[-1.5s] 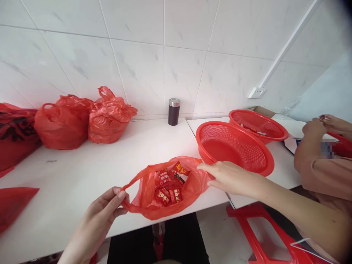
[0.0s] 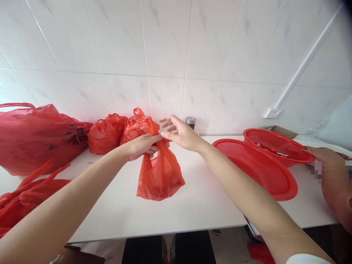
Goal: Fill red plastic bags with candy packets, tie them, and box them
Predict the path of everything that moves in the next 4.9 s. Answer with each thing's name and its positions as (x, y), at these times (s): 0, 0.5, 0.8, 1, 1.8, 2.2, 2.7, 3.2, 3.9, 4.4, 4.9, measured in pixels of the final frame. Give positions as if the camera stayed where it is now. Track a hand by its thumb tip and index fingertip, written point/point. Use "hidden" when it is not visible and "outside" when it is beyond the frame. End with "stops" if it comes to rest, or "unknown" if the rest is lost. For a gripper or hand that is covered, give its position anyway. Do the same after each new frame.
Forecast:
red plastic bag: (160, 175) (153, 164) (159, 173) (159, 179) (160, 175) (161, 175) (158, 176) (152, 183) (139, 182) (50, 207) (68, 188)
left hand: (169, 137)/(169, 146) (159, 155)/(161, 156) (150, 150)/(158, 148) (154, 154)/(164, 147) (143, 167)/(148, 170) (148, 166)/(151, 166) (141, 173)/(144, 174) (128, 175)/(131, 184) (138, 174)/(136, 174) (54, 189)/(50, 187) (146, 174)/(146, 169)
right hand: (161, 135)/(159, 127) (164, 143)/(160, 139) (161, 146)/(157, 143) (166, 146)/(166, 150) (175, 154)/(174, 156) (165, 164)/(166, 164) (167, 164)/(170, 167) (178, 156)/(183, 164) (178, 157)/(179, 161) (175, 163)/(178, 164) (192, 168)/(191, 165)

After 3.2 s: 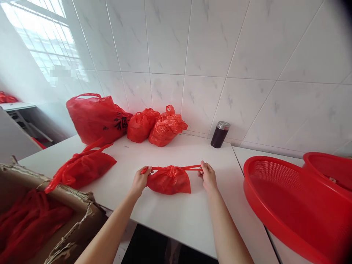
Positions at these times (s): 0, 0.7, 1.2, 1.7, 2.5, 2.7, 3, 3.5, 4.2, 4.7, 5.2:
red plastic bag: (169, 180) (159, 176) (95, 172) (105, 164) stops
red plastic bag: hidden hidden hidden hidden hidden hidden hidden (204, 149) (209, 141) (199, 151) (188, 143)
red bag stuffed with plastic bags: (167, 127) (167, 127) (167, 127) (167, 127) (170, 126) (174, 133) (180, 145) (177, 135) (180, 131) stops
left hand: (150, 166)/(151, 174) (159, 167)/(157, 167) (99, 159)/(98, 157) (166, 170)/(166, 165) (167, 132)/(167, 123) (164, 142)/(171, 133) (175, 160)/(178, 135) (172, 146)/(179, 135) (188, 148)/(196, 143) (196, 156)/(194, 152) (178, 148)/(179, 149)
right hand: (202, 161)/(205, 171) (201, 163)/(201, 166) (196, 167)/(199, 169) (217, 180)/(216, 177) (243, 208)/(237, 207) (216, 182)/(212, 177) (180, 157)/(192, 139) (210, 150)/(210, 150) (214, 143)/(213, 143) (213, 151)/(211, 150) (272, 143)/(273, 139)

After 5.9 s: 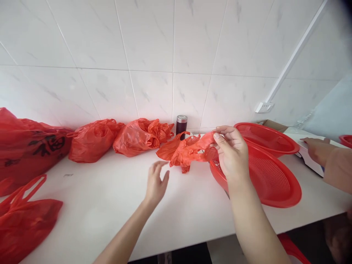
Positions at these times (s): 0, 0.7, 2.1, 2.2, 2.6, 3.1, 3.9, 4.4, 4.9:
red plastic bag: (195, 149) (177, 169) (154, 203) (156, 194) (159, 186) (155, 202) (166, 195) (176, 228) (176, 223)
red plastic colander basket: (260, 173) (260, 173) (260, 173) (260, 173) (260, 173) (260, 173) (260, 173) (251, 171) (258, 182)
left hand: (165, 169)/(163, 160) (167, 183)/(162, 183) (140, 192)/(140, 194) (133, 196)/(130, 200) (143, 201)/(135, 189) (137, 190)/(140, 184) (128, 198)/(138, 183) (149, 219)/(152, 198) (154, 210)/(152, 190)
right hand: (214, 136)/(215, 131) (181, 156)/(182, 153) (171, 185)/(169, 176) (186, 170)/(186, 163) (183, 163)/(186, 159) (178, 185)/(174, 186) (201, 196)/(186, 190) (232, 186)/(225, 175) (234, 195)/(217, 170)

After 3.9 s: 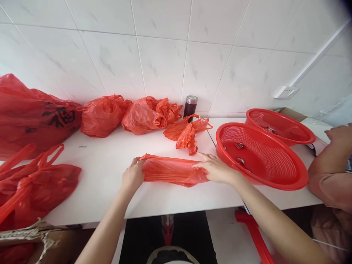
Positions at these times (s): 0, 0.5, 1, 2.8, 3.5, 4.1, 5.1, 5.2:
red plastic bag: (173, 170) (182, 196) (182, 192) (184, 184) (184, 182) (180, 183) (147, 154) (139, 155)
handful of wrapped candies: (241, 161) (241, 161) (239, 166) (178, 177) (178, 177) (178, 177) hidden hidden
red plastic colander basket: (260, 155) (262, 154) (271, 168) stops
left hand: (139, 169)/(147, 158) (158, 187)/(160, 171) (163, 180)/(161, 165) (166, 188)/(162, 166) (168, 184)/(162, 164) (152, 185)/(153, 183) (53, 96)/(66, 104) (50, 88)/(59, 95)
right hand: (207, 173)/(192, 167) (239, 167)/(233, 157) (238, 176)/(224, 153) unknown

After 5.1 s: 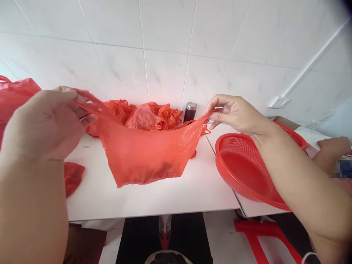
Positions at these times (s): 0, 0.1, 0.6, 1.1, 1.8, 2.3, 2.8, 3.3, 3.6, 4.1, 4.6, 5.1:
red plastic bag: (151, 150) (145, 150) (151, 158) (143, 152) (150, 165) (155, 163) (164, 164) (164, 166) (165, 166) (163, 172) (167, 172) (76, 180)
left hand: (79, 100)/(88, 106) (78, 93)/(85, 99) (162, 117)/(164, 126) (155, 131)/(160, 133) (151, 137)/(161, 133) (137, 144)/(150, 147) (153, 148)/(157, 154) (155, 158)/(158, 155) (154, 160)/(158, 155) (137, 173)/(140, 183) (164, 167)/(165, 163) (86, 168)/(77, 161)
right hand: (204, 121)/(203, 119) (204, 118)/(203, 116) (148, 107)/(144, 96) (161, 121)/(157, 122) (170, 126)/(172, 135) (173, 139)/(178, 142) (174, 147)/(178, 149) (174, 153)/(177, 154) (176, 153)/(178, 154) (185, 148)/(184, 152) (182, 151)/(185, 152) (180, 153)/(182, 147)

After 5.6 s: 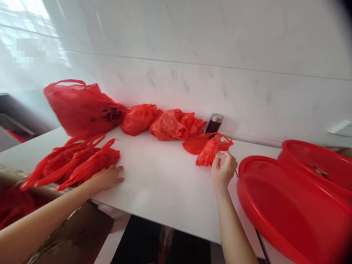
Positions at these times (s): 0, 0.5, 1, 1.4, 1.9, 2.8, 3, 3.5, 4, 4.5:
red plastic bag: (211, 152) (201, 150) (206, 163) (193, 167) (192, 169) (175, 177) (178, 181) (184, 189) (191, 220) (200, 226)
crumpled red plastic bag: hidden hidden hidden (222, 128) (205, 141) stops
red plastic colander basket: (319, 163) (319, 163) (319, 163) (319, 163) (319, 163) (319, 163) (319, 163) (319, 163) (309, 204) (274, 198)
left hand: (125, 178)/(125, 171) (186, 158)/(183, 151) (190, 172)/(185, 157) (180, 180)/(183, 174) (159, 168)/(160, 174) (145, 163)/(144, 153) (156, 172)/(160, 162) (152, 176)/(166, 171) (160, 198)/(169, 183) (163, 199)/(170, 186)
right hand: (217, 158)/(219, 154) (199, 169)/(193, 165) (230, 165)/(225, 164) (224, 135)/(235, 128) (205, 167)/(204, 166) (193, 190)/(195, 185) (194, 199)/(191, 191) (203, 206)/(189, 185) (293, 239)/(284, 221) (243, 173)/(249, 159)

